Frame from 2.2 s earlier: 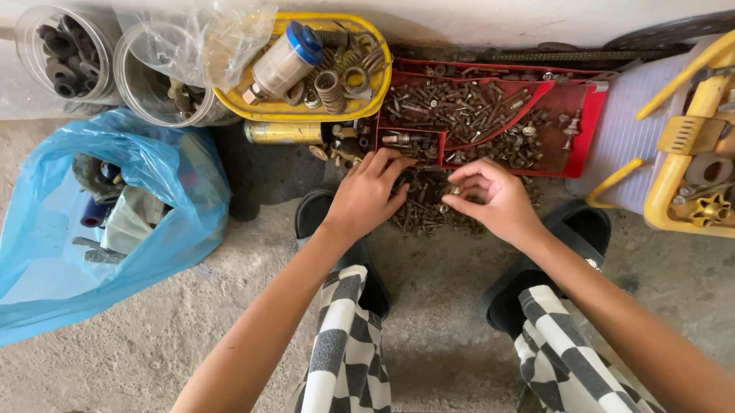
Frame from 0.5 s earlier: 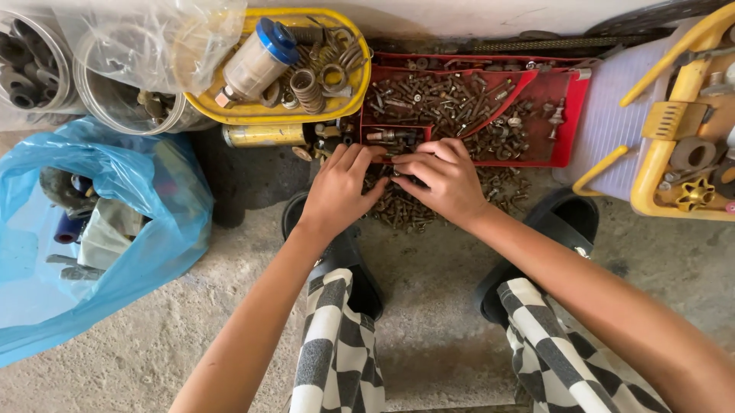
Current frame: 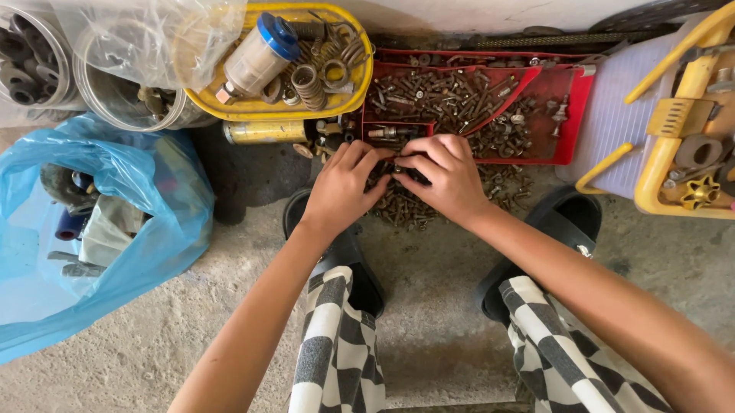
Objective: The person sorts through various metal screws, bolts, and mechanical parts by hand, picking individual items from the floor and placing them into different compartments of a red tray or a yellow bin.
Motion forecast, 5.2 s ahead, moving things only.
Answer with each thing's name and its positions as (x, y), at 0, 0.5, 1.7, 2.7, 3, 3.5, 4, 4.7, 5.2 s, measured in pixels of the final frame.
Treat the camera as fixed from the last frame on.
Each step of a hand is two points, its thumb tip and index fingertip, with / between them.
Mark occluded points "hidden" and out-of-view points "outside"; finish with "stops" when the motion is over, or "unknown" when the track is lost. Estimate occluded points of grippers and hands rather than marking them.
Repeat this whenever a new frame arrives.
left hand: (384, 179)/(386, 153) (383, 168)/(385, 147) (494, 185)/(495, 145) (513, 169)/(515, 119) (506, 172)/(502, 143) (495, 174)/(508, 134) (503, 171)/(505, 138) (509, 179)/(517, 142) (423, 164)/(438, 124)
right hand: (398, 176)/(404, 163) (393, 176)/(405, 164) (511, 162)/(533, 127) (513, 178)/(534, 143) (512, 174)/(549, 132) (521, 193)/(542, 158) (525, 188)/(546, 150) (524, 154)/(547, 123) (538, 177)/(553, 144)

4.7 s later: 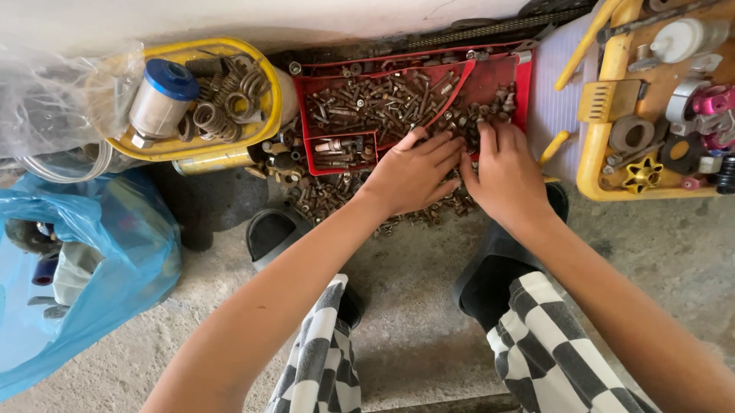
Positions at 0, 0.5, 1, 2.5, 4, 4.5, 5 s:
small rusty bolt: hidden hidden hidden hidden (453, 213) (467, 155) hidden
left hand: (456, 182)/(459, 144) (356, 183)/(362, 143) (354, 235)/(355, 227) (396, 213)/(406, 199) (394, 223)/(403, 204) (427, 184)/(423, 169) (444, 153)/(440, 134)
right hand: (466, 156)/(484, 122) (477, 180)/(486, 145) (464, 211)/(466, 200) (470, 172)/(487, 149) (464, 210)/(461, 206) (481, 152)/(480, 145) (462, 188)/(475, 179)

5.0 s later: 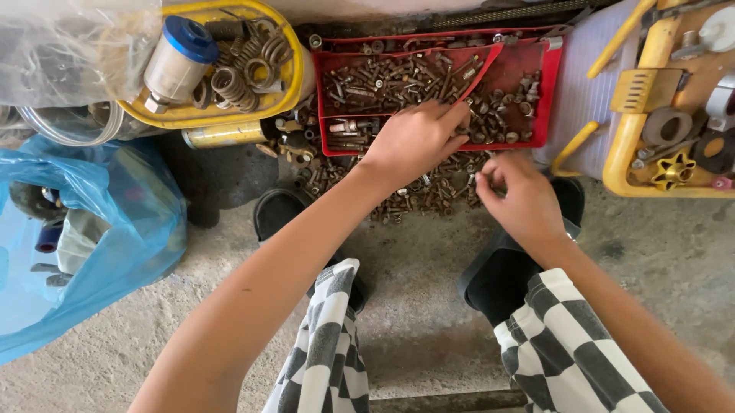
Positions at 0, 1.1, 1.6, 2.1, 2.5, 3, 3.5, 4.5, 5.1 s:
left hand: (463, 139)/(460, 119) (468, 146)/(477, 104) (477, 131)/(484, 85) (474, 122)/(483, 83) (498, 112)/(503, 75) (491, 117)/(488, 95) (452, 149)/(463, 120) (294, 192)/(282, 177) (301, 194)/(295, 188)
right hand: (478, 177)/(493, 168) (537, 124)/(530, 97) (543, 188)/(536, 185) (497, 128)/(522, 78) (518, 107)/(521, 80) (522, 122)/(519, 106) (496, 204)/(496, 181) (440, 188)/(433, 178) (407, 173)/(385, 159)

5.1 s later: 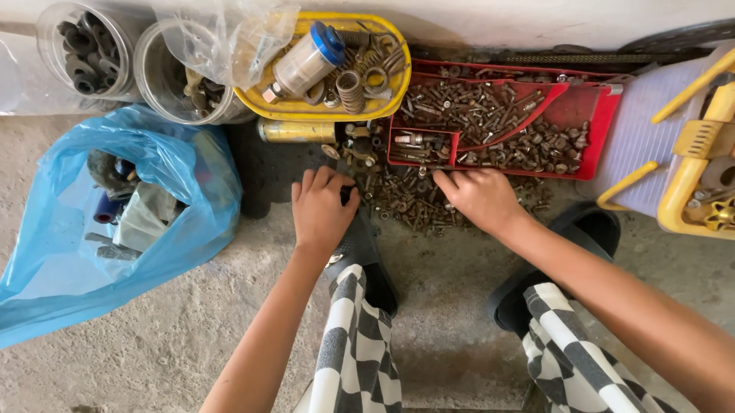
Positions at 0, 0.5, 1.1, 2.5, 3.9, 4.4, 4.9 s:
small rusty metal part: hidden hidden hidden hidden (410, 168) (368, 181) (358, 142)
thin silver screw: hidden hidden hidden hidden hidden (460, 181) (481, 196)
left hand: (353, 191)/(348, 184) (348, 182)/(346, 174) (354, 176)/(343, 159) (367, 182)/(367, 175) (409, 176)/(405, 161) (366, 190)/(358, 170) (335, 101)/(323, 68)
right hand: (457, 183)/(440, 167) (445, 189)/(446, 177) (561, 154)/(562, 148) (408, 216)/(403, 202) (452, 191)/(451, 178) (472, 194)/(470, 186) (484, 181)/(481, 174)

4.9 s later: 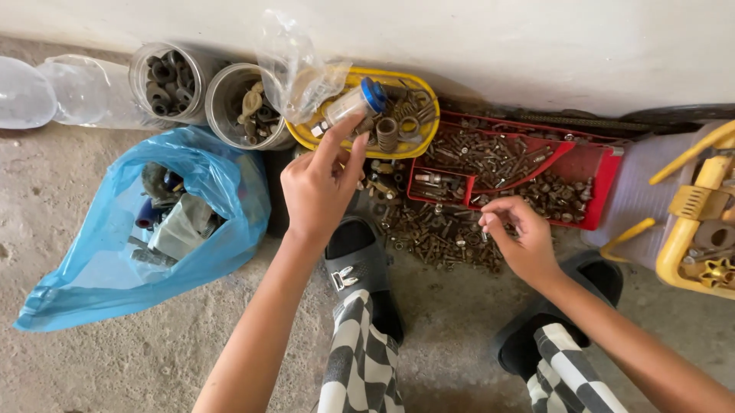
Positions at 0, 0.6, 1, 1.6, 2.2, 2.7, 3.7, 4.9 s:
small rusty metal part: (380, 175) (373, 129) hidden hidden hidden hidden hidden hidden
left hand: (364, 139)/(358, 112) (372, 144)/(370, 120) (373, 135)/(379, 108) (383, 147)/(385, 107) (388, 138)/(386, 100) (409, 247)/(411, 236) (427, 243)/(430, 230) (431, 245)/(435, 238)
right hand: (488, 219)/(486, 213) (490, 222)/(488, 216) (490, 224)/(489, 218) (492, 225)/(490, 219) (491, 225)/(490, 218) (470, 247)/(470, 226) (478, 238)/(468, 229) (496, 197)/(528, 150)

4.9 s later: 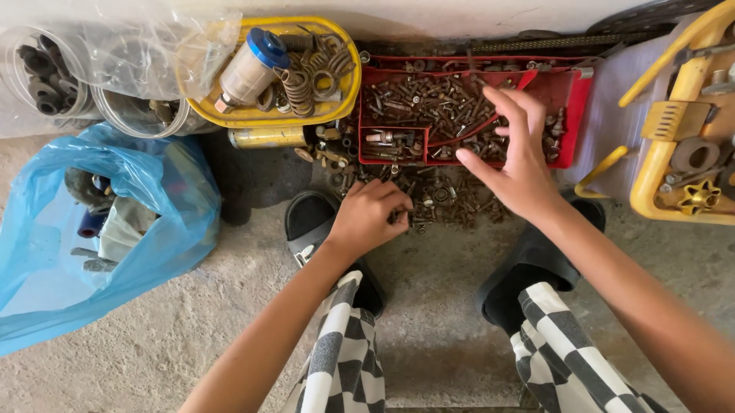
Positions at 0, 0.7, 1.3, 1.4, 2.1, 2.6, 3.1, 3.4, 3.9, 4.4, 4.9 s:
round-headed bolt: hidden hidden hidden hidden (450, 188) (443, 192) (492, 196) (489, 194) hidden hidden hidden
left hand: (401, 215)/(405, 207) (401, 210)/(400, 183) (421, 137)/(413, 91) (408, 158)/(410, 130) (385, 198)/(395, 171) (395, 189)/(393, 179) (393, 205)/(389, 189) (396, 218)/(390, 203) (401, 203)/(400, 189) (402, 232)/(396, 223) (349, 203)/(344, 183)
right hand: (460, 155)/(488, 94) (427, 206)/(425, 191) (454, 197)/(454, 187) (452, 196)/(449, 181) (453, 191)/(452, 181) (455, 195)/(452, 192) (497, 209)/(503, 188) (487, 204)/(493, 178) (475, 185)/(473, 161) (490, 202)/(495, 190) (469, 200)/(476, 194)

